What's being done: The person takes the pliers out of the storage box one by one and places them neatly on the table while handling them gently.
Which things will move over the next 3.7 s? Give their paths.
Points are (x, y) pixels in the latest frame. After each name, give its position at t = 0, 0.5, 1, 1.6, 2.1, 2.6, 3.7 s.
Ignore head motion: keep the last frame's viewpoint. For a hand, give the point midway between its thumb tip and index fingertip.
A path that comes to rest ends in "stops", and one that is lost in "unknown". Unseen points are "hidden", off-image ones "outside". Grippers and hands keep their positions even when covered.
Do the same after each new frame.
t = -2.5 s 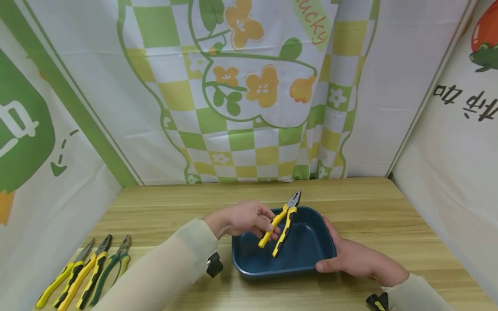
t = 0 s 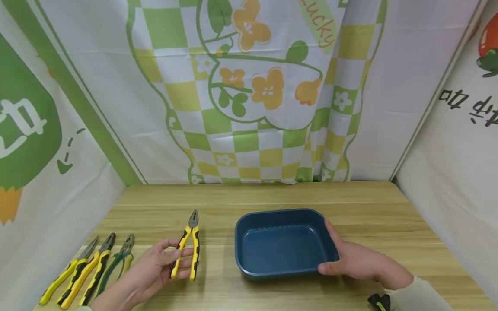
yellow and black combination pliers: (189, 242) (176, 258) (179, 259) (179, 259) (180, 258) (176, 258) hidden
left hand: (179, 244) (166, 258) (168, 258) (167, 260) (183, 264) (183, 284) unknown

